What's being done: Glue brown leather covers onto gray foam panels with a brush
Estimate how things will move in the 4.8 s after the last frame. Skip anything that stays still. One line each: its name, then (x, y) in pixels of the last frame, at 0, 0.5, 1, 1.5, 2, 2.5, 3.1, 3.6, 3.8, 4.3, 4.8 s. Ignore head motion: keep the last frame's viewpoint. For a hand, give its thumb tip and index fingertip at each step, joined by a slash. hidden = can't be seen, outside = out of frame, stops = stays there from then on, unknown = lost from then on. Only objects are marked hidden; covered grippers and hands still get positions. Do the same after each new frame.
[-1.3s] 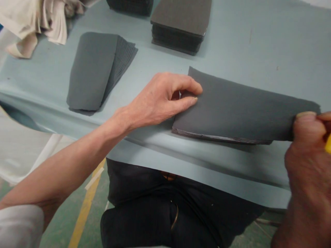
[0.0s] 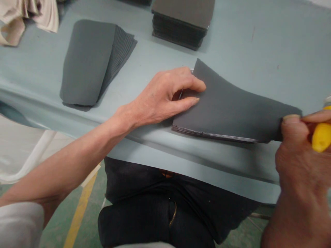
dark gray tapered sheet: (235, 112) (235, 110) (233, 111) (233, 108) (229, 109) (229, 108) (230, 108) (228, 108) (228, 108) (223, 106) (225, 104)
yellow-handled glue brush: (325, 131) (323, 126) (322, 124) (327, 122) outside (329, 118) (330, 119) outside outside (324, 120) (328, 120)
left hand: (196, 101)/(203, 94) (196, 102)/(203, 94) (195, 103)/(202, 94) (197, 104)/(202, 94) (199, 105)/(201, 92) (199, 105)/(201, 92) (199, 106)/(201, 92) (198, 105)/(201, 92) (197, 104)/(200, 91) (193, 103)/(200, 89) (200, 101)/(196, 85)
right hand: (283, 122)/(298, 126) (281, 123)/(294, 122) (280, 123)/(293, 123) (283, 122)/(295, 123) (277, 119)/(288, 120) (275, 118)/(285, 120) (273, 120)/(289, 121) (273, 121)/(287, 122) (272, 121)/(286, 121) (275, 117)/(287, 121) (279, 117)/(290, 120)

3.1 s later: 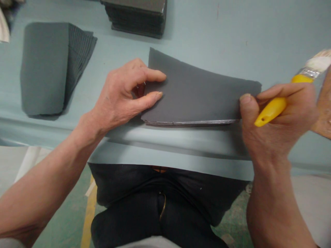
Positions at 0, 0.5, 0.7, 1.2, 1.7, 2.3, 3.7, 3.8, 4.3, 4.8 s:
dark gray tapered sheet: (198, 95) (196, 95) (196, 95) (191, 94) (192, 91) (189, 91) (192, 93) (192, 95) stops
yellow-handled glue brush: (291, 90) (291, 89) (292, 89) (286, 91) (290, 91) (288, 92) (295, 94) (303, 93) (299, 83) (297, 79)
left hand: (165, 97)/(166, 83) (163, 96)/(166, 83) (163, 96)/(166, 82) (161, 95)/(165, 79) (164, 92)/(161, 77) (159, 91)/(160, 76) (157, 92)/(164, 80) (158, 93)/(165, 81) (159, 95)/(166, 86) (159, 94)/(165, 83)
right hand: (242, 100)/(257, 99) (242, 101)/(255, 100) (242, 100)/(254, 98) (243, 96)/(255, 98) (247, 95)/(257, 97) (246, 96)/(256, 97) (237, 103)/(254, 100) (235, 105)/(258, 96) (243, 108)/(236, 108) (243, 108)/(238, 112)

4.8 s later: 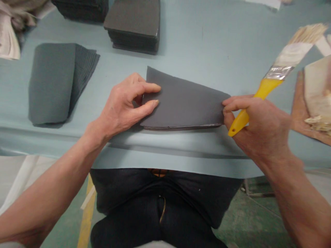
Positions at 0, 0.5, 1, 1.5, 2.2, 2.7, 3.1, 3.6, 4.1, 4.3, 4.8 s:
yellow-handled glue brush: (266, 87) (266, 89) (266, 89) (265, 91) (264, 91) (265, 90) (264, 90) (268, 88) (323, 67) (303, 69) (312, 89)
left hand: (156, 102)/(161, 93) (155, 99)/(161, 93) (157, 100)/(163, 95) (156, 98)/(164, 95) (158, 98)/(160, 93) (156, 97)/(162, 95) (157, 98)/(163, 95) (160, 103)/(160, 94) (159, 101)/(158, 90) (160, 102)/(159, 90) (164, 102)/(159, 89)
right hand: (229, 112)/(226, 116) (229, 112)/(226, 113) (229, 112)/(226, 112) (229, 113)/(226, 113) (228, 113)/(226, 113) (228, 113)/(226, 112) (229, 113)/(226, 113) (227, 112)/(229, 109) (249, 96)/(258, 95) (248, 91)/(254, 92) (262, 97)/(270, 99)

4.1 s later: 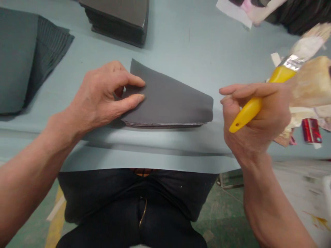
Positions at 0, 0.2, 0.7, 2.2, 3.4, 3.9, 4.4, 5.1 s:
yellow-handled glue brush: (277, 79) (263, 79) (269, 97) (237, 100) (235, 101) (234, 103) stops
right hand: (224, 99)/(231, 98) (224, 95)/(228, 95) (234, 102)/(240, 103) (205, 114)/(214, 102) (206, 114)/(214, 103) (204, 116)/(212, 105) (204, 118)/(215, 109) (204, 119)/(214, 112)

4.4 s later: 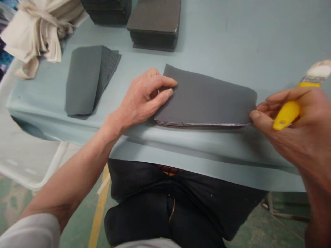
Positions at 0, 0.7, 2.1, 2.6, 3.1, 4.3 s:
yellow-handled glue brush: (303, 96) (300, 96) (301, 97) (299, 97) (301, 97) (318, 97)
left hand: (171, 92)/(177, 87) (172, 93)/(177, 89) (170, 94)/(167, 78) (189, 128)/(189, 111) (190, 127)/(189, 116) (190, 122)/(189, 120)
right hand: (249, 117)/(266, 105) (248, 117)/(264, 108) (252, 113)/(264, 105) (251, 114)/(264, 105) (252, 114)/(264, 105) (252, 112)/(272, 104)

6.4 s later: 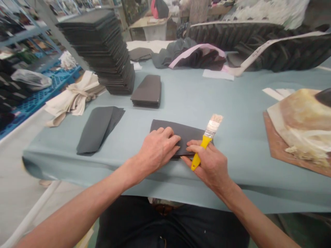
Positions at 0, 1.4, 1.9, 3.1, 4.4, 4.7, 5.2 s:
yellow-handled glue brush: (206, 142) (207, 143) (207, 142) (207, 141) (205, 144) (213, 143) (241, 142)
left hand: (176, 145)/(176, 142) (178, 148)/(177, 127) (178, 147)/(176, 126) (178, 146)/(177, 126) (178, 150)/(176, 128) (177, 147)/(175, 127) (164, 128)/(161, 115)
right hand: (184, 153)/(187, 151) (184, 154)/(188, 150) (184, 154)/(188, 151) (185, 153)/(188, 151) (184, 153)/(187, 151) (196, 153)/(198, 152) (218, 142)/(219, 140)

